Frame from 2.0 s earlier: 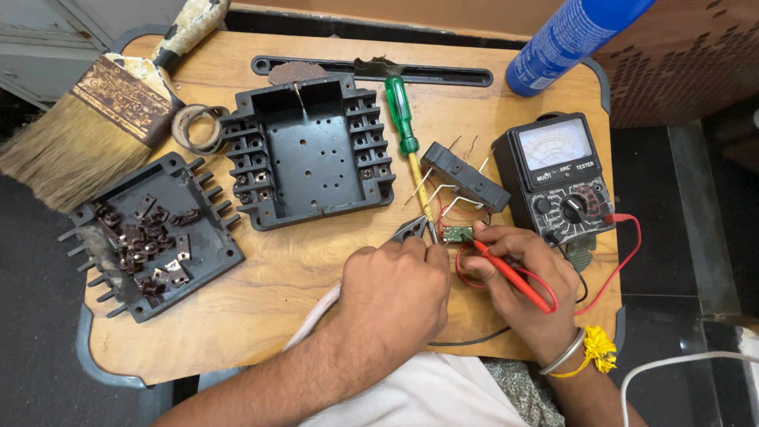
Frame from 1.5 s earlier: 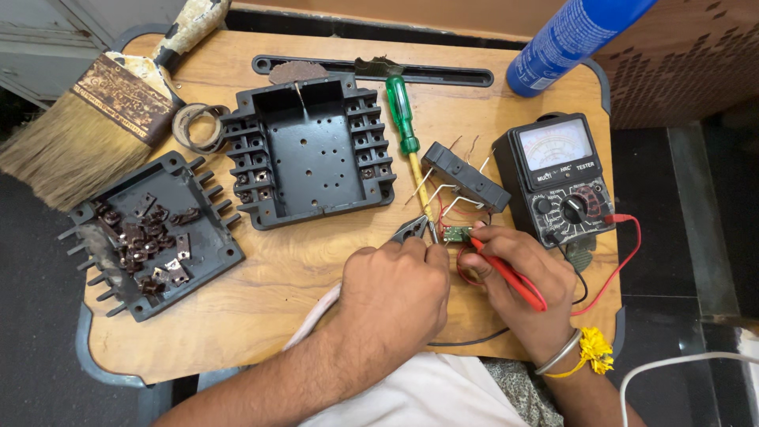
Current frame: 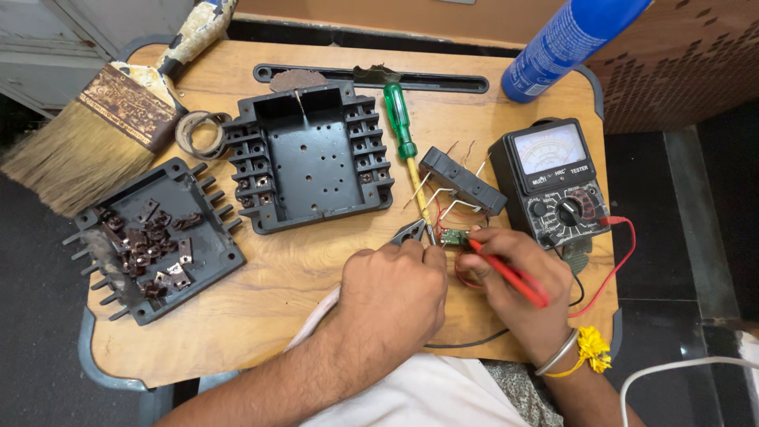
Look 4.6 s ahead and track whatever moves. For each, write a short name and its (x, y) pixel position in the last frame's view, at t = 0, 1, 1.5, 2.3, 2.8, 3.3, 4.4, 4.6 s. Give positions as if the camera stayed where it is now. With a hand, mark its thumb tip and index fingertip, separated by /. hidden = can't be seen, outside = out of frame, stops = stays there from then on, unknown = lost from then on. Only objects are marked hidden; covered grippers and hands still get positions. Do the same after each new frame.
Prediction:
red multimeter probe: (508, 274) (567, 299) (533, 290) (555, 316) (547, 308) (521, 304) (524, 294) (522, 296)
small green circuit board with orange relay: (454, 237) (467, 224) (474, 217) (474, 226) (474, 230) (470, 245) (464, 244) (458, 246)
left hand: (428, 281)/(423, 270) (433, 249)/(442, 231) (454, 219)/(446, 236) (476, 246)/(465, 221) (475, 247)/(474, 220) (460, 264)/(444, 250) (454, 282)/(442, 260) (427, 314)/(425, 292)
right hand: (464, 259)/(486, 249) (524, 258)/(532, 247) (509, 269)/(509, 239) (530, 276)/(525, 257) (514, 269)/(536, 264) (491, 271)/(506, 272) (489, 260)/(502, 268) (486, 261)/(501, 270)

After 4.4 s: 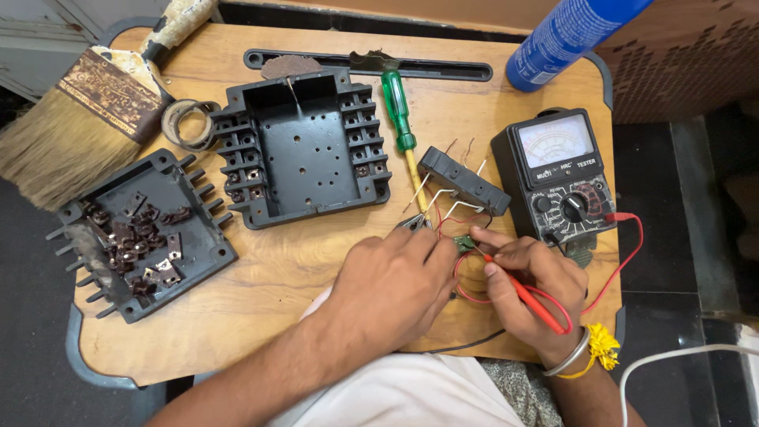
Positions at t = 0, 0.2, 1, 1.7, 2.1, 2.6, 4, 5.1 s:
black multimeter probe: (448, 296) (448, 296) (433, 251) (438, 247) (440, 247) (436, 262) (438, 255) (441, 265)
left hand: (453, 282)/(441, 259) (424, 314)/(423, 292) (403, 280)/(418, 241) (407, 284)/(419, 240) (410, 286)/(421, 249) (407, 300)/(418, 262) (411, 289)/(421, 258) (419, 298)/(424, 266)

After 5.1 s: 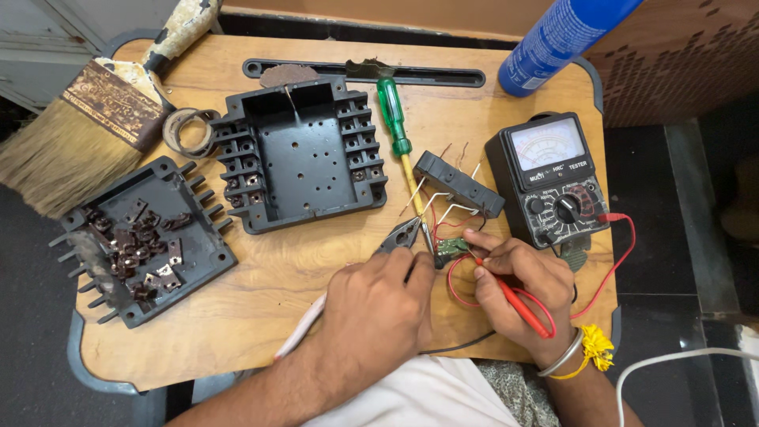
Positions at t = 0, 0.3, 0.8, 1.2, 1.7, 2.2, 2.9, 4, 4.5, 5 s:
red multimeter probe: (515, 301) (504, 304) (508, 305) (510, 305) (509, 302) (520, 311) (505, 339) (396, 285) (552, 413) (483, 325)
black multimeter probe: (439, 261) (439, 250) (446, 247) (447, 247) (448, 265) (399, 279) hidden hidden hidden (492, 311)
dark plastic block with wires: (459, 184) (459, 184) (459, 184) (459, 184) (459, 184) (459, 184) (459, 184) (459, 184) (459, 184) (478, 188)
left hand: (418, 296)/(423, 265) (421, 281)/(420, 261) (426, 278)/(426, 259) (425, 279)/(425, 259) (432, 285)/(427, 276) (398, 300)/(376, 282) (437, 336)/(454, 313) (378, 299)/(364, 288) (489, 398)/(518, 365) (448, 203)/(497, 160)
right hand: (480, 265)/(493, 273) (470, 267)/(486, 273) (475, 272)/(489, 272) (477, 271)/(493, 276) (478, 269)/(494, 274) (486, 267)/(505, 267) (505, 329)/(509, 312) (505, 320)/(509, 307) outside/(466, 324) (490, 335)/(494, 311)

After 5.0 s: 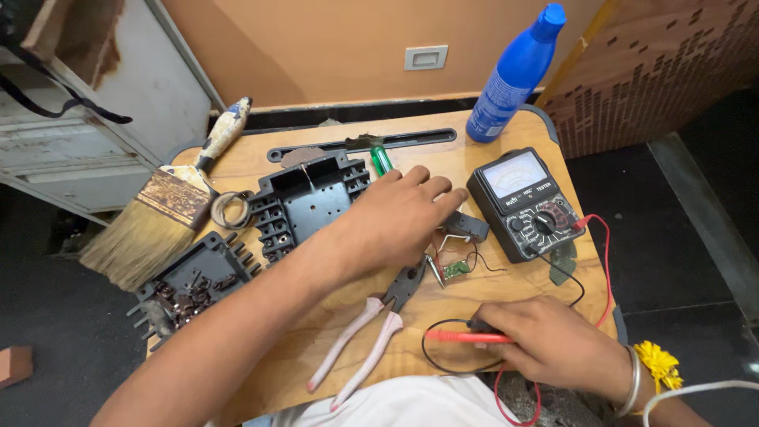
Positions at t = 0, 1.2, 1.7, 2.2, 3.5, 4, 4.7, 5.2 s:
red multimeter probe: (472, 338) (462, 342) (462, 342) (462, 342) (467, 370) (509, 246) hidden hidden
black multimeter probe: (479, 325) (464, 300) (464, 300) (464, 300) hidden (421, 226) (406, 214) (397, 206)
small green circuit board with orange relay: (457, 269) (505, 230) (526, 234) (471, 239) (442, 255) stops
dark plastic block with wires: (457, 223) (435, 153) (434, 152) (455, 169) (431, 179) stops
left hand: (425, 237)/(457, 197) (436, 170)/(414, 157) (436, 171)/(412, 157) (446, 165)/(446, 175) (446, 327)/(457, 310) (411, 246)/(419, 232) (389, 248)/(395, 210) (381, 228)/(397, 199)
right hand: (484, 349)/(485, 328) (510, 237)/(523, 220) (514, 239)/(537, 225) (462, 252)/(484, 244) (485, 373)/(473, 352) (521, 258)/(503, 245) (445, 230)/(454, 233) (422, 212)/(444, 230)

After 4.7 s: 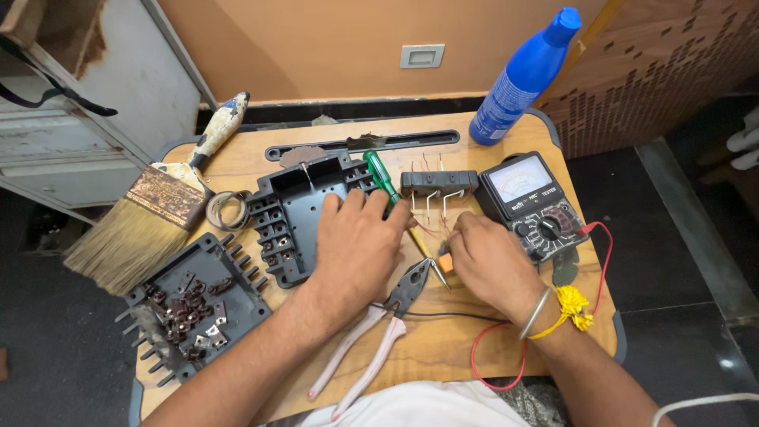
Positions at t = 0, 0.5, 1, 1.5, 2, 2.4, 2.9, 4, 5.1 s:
red multimeter probe: hidden hidden hidden hidden hidden hidden (487, 275) hidden (479, 259)
black multimeter probe: (420, 217) (409, 209) (405, 210) hidden hidden hidden (439, 222) hidden hidden
small green circuit board with orange relay: (445, 261) (445, 261) (445, 261) (445, 261) (445, 261) (446, 255) (456, 246) stops
left hand: (398, 251)/(405, 212) (390, 231)/(407, 201) (400, 220)/(404, 199) (414, 230)/(423, 198) (414, 211)/(420, 202) (410, 224)/(418, 205) (431, 240)/(430, 215) (434, 286)/(450, 256) (422, 269)/(429, 237)
right hand: (454, 233)/(462, 236) (430, 215)/(452, 233) (436, 216)/(446, 223) (450, 208)/(450, 202) (463, 227)/(460, 216) (447, 266)/(452, 252) (465, 274)/(470, 256) (471, 263)/(471, 248) (465, 259)/(465, 245)

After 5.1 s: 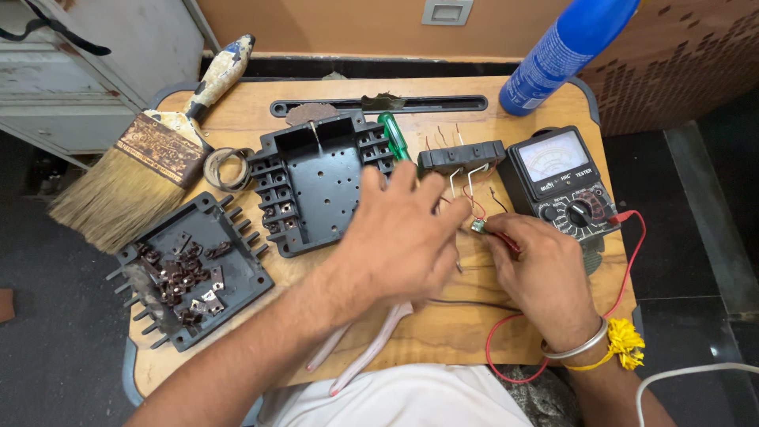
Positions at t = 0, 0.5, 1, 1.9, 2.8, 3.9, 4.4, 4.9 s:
red multimeter probe: (508, 242) hidden hidden hidden (511, 282) (504, 313) (510, 315) (517, 316)
black multimeter probe: hidden hidden hidden hidden hidden (499, 296) (508, 298) (518, 301)
small green circuit board with orange relay: (478, 225) (478, 224) (484, 222) (489, 222) (494, 237) stops
pliers with pale pink handles: (396, 307) (396, 307) (396, 307) (396, 307) (396, 307) (390, 302) (565, 247) (620, 249)
left hand: (444, 249)/(454, 214) (439, 219)/(454, 191) (439, 220)/(451, 194) (442, 206)/(447, 193) (486, 315)/(483, 292) (384, 340)/(352, 303) (504, 288)/(484, 269) (462, 181)/(450, 145)
right hand: (489, 240)/(490, 225) (487, 237)/(489, 224) (491, 238)/(493, 224) (495, 236)/(497, 224) (497, 315)/(494, 257) (505, 312)/(500, 289) (524, 242)/(484, 233) (592, 283)/(545, 257)

